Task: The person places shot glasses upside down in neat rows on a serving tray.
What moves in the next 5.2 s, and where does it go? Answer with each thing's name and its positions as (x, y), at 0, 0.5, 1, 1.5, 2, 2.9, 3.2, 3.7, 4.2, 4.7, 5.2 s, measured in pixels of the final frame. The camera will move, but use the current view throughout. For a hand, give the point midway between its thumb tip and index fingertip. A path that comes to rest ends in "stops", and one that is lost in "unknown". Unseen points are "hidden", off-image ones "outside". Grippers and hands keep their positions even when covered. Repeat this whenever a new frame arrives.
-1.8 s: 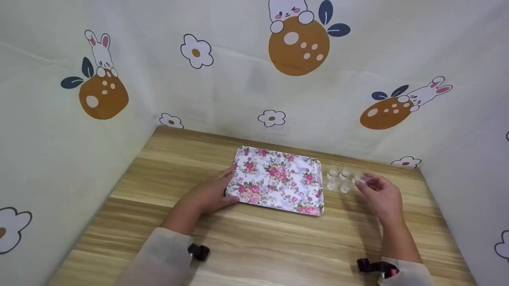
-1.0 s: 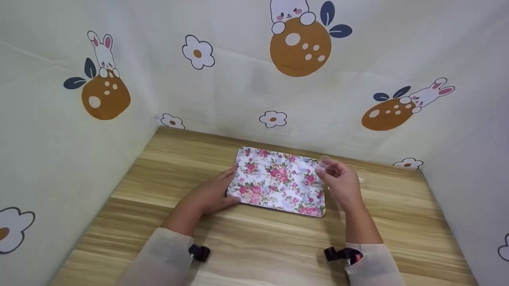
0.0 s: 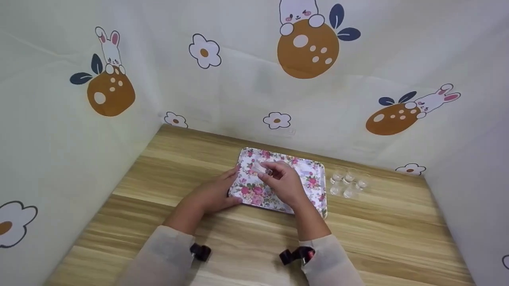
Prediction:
clear shot glass: (259, 168) (254, 170) (254, 180) (251, 185) stops
clear shot glass: (349, 191) (349, 191) (349, 191) (349, 191) (349, 191) (349, 191) (349, 191) (349, 192) (352, 190) (350, 180) (329, 178)
right hand: (256, 172) (255, 174) (247, 182) (250, 182) (294, 174) (354, 181) (353, 185) (345, 194) (347, 191) (347, 183) (322, 180)

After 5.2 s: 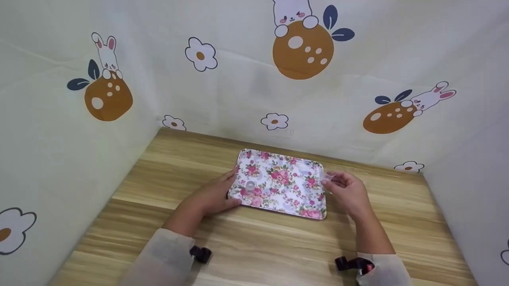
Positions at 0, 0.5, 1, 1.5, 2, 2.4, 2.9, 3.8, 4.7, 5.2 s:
clear shot glass: (328, 177) (299, 171) (277, 170) (268, 177) (271, 185) (264, 188) stops
right hand: (321, 180) (292, 179) (271, 178) (265, 183) (263, 188) (256, 191) (270, 180) (328, 176) (333, 186) (331, 190)

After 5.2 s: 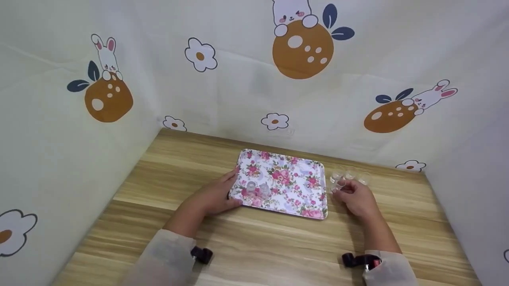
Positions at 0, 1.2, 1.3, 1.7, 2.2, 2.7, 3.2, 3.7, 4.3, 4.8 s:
clear shot glass: (336, 188) (295, 175) (292, 175) (280, 176) (280, 184) (277, 190) stops
right hand: (332, 190) (290, 183) (286, 182) (277, 182) (272, 186) (271, 191) (308, 174) (350, 166) (364, 175) (357, 185)

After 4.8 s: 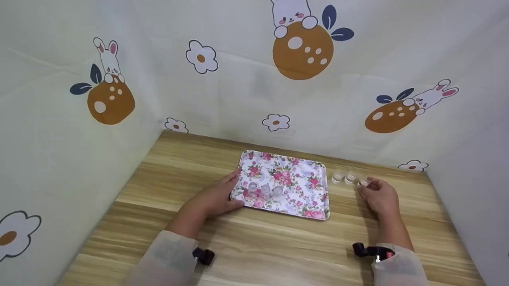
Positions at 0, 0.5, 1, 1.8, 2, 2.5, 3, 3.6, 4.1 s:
clear shot glass: (365, 182) (368, 181) (367, 167) (316, 174) (304, 175) (298, 179) (291, 189) (290, 193) (290, 193)
right hand: (359, 185) (362, 182) (360, 173) (310, 184) (304, 184) (290, 181) (286, 190) (291, 185) (340, 166)

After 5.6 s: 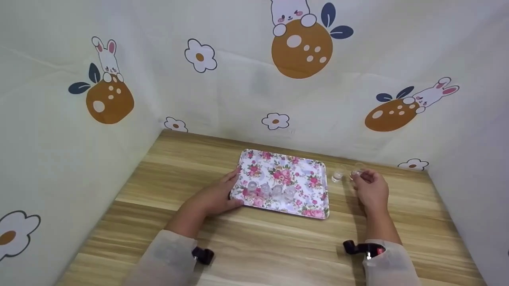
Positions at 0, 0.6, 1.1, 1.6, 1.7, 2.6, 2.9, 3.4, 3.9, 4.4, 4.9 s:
clear shot glass: (357, 171) (345, 170) (317, 177) (313, 186) (314, 188) (303, 193) stops
right hand: (352, 174) (339, 175) (314, 183) (305, 188) (304, 189) (298, 195) (316, 178) (339, 168) (333, 176) (333, 176) (325, 179)

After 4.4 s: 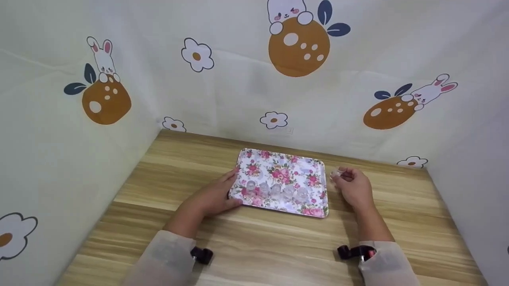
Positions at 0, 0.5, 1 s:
clear shot glass: (336, 174) (328, 174) (328, 180)
right hand: (332, 175) (324, 177) (322, 182)

